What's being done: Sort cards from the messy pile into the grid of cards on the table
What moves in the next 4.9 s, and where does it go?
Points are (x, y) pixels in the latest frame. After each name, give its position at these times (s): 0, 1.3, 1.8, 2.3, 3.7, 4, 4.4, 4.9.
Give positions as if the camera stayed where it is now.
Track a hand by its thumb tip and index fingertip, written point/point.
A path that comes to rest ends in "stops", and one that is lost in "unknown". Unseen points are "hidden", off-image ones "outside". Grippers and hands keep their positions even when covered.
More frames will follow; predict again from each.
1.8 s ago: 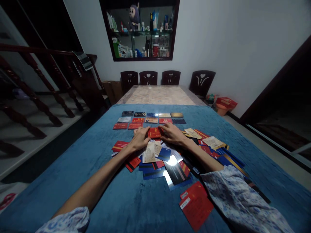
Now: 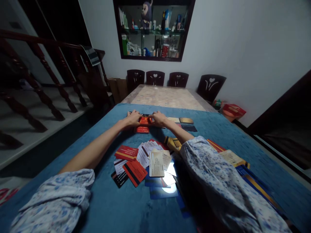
gold card stack with black stripe: hidden hidden hidden (172, 142) (180, 141) (180, 140) (180, 139) (179, 138)
right hand: (150, 125)/(149, 121) (150, 125)/(148, 124) (150, 125)/(148, 122) (161, 124)/(157, 123) (186, 143)/(182, 138) (186, 144)/(182, 139) (186, 143)/(181, 139) (187, 139)/(180, 136)

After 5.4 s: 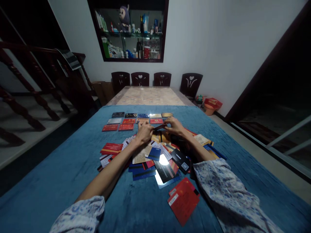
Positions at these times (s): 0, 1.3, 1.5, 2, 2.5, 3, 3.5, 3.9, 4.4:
gold card stack with black stripe: (159, 127) (158, 125) (158, 125) (155, 130) (154, 129) (155, 128) (160, 125) (165, 118) (168, 112)
left hand: (152, 131)/(155, 132) (153, 126)/(155, 126) (152, 128)/(155, 127) (148, 131)/(151, 128) (147, 132)/(152, 127) (148, 131)/(152, 125) (154, 129)/(156, 123) (160, 123)/(161, 119) (164, 115)/(164, 115)
right hand: (163, 126)/(163, 126) (158, 125)/(157, 124) (158, 126)/(157, 125) (162, 128)/(158, 126) (162, 130)/(158, 124) (162, 131)/(158, 122) (165, 128)/(162, 120) (171, 123)/(168, 117) (173, 116)/(171, 113)

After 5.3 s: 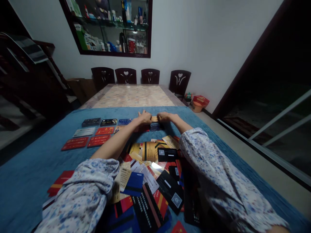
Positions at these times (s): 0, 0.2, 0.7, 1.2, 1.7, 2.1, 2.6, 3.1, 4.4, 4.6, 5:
pale gold card with black stripe: (157, 145) (157, 145) (157, 145) (157, 145) (157, 145) (157, 145) (172, 144) (170, 140) (165, 133) stops
left hand: (149, 122)/(150, 123) (149, 123)/(150, 122) (148, 123)/(150, 121) (149, 121)/(152, 117) (156, 132)/(163, 130) (165, 140)/(169, 138) (161, 143)/(171, 143) (161, 141)/(166, 142) (157, 132)/(160, 127) (158, 133)/(160, 126) (157, 135)/(160, 128)
right hand: (161, 122)/(157, 121) (161, 123)/(158, 121) (161, 123)/(157, 120) (162, 119)/(158, 114) (170, 124)/(165, 123) (177, 134)/(173, 135) (177, 142)/(173, 139) (170, 145)/(170, 139) (172, 136)/(168, 128) stops

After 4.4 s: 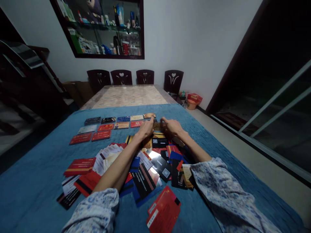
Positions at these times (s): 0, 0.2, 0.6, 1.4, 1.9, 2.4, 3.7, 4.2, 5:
pale gold card with black stripe: (157, 126) (157, 126) (158, 126) (157, 125) (150, 121) (142, 116) (136, 118) stops
left hand: (151, 126)/(154, 122) (152, 127)/(154, 121) (152, 129)/(154, 123) (150, 128)/(153, 124) (145, 124)/(147, 120) (136, 120)/(137, 118) (131, 121)/(133, 122) (131, 121)/(133, 122) (131, 121)/(135, 119)
right hand: (164, 129)/(161, 122) (164, 129)/(162, 123) (164, 128)/(161, 123) (162, 127)/(161, 125) (156, 123)/(155, 120) (147, 119)/(146, 117) (142, 120)/(140, 118) (142, 120)/(140, 118) (142, 119)/(139, 116)

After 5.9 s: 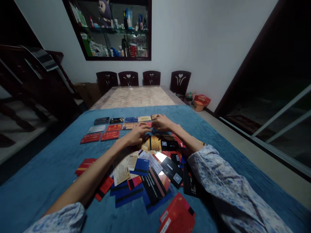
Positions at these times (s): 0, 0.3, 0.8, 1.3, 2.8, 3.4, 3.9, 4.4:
gold card stack with black stripe: (154, 143) (154, 143) (153, 139) (152, 139) (150, 137) (148, 131) stops
left hand: (143, 136)/(152, 134) (144, 145)/(156, 143) (147, 141)/(155, 138) (148, 140)/(153, 138) (147, 137)/(151, 136) (141, 131)/(146, 128) (140, 133)/(145, 128) (142, 134)/(145, 128)
right hand: (155, 127)/(153, 128) (157, 130)/(155, 131) (155, 136)/(155, 135) (151, 145)/(154, 140) (154, 138)/(152, 135) (155, 129)/(154, 129) (156, 130)/(153, 126) (157, 132)/(152, 125)

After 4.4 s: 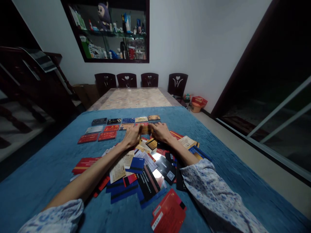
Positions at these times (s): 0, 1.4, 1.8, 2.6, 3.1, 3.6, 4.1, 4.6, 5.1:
gold card stack with black stripe: (146, 129) (152, 121) (154, 117) stops
left hand: (138, 134)/(142, 128) (147, 126)/(149, 121) (150, 121)/(150, 118) (150, 120)/(150, 118) (150, 120)/(149, 120) (149, 121)/(149, 120) (150, 119)/(151, 116) (153, 118)/(154, 117) (156, 127)/(158, 125)
right hand: (153, 132)/(149, 126) (158, 125)/(156, 121) (160, 121)/(157, 118) (159, 120)/(156, 117) (159, 119)/(156, 117) (159, 119)/(155, 118) (159, 118)/(156, 116) (164, 119)/(159, 116) (170, 124)/(165, 124)

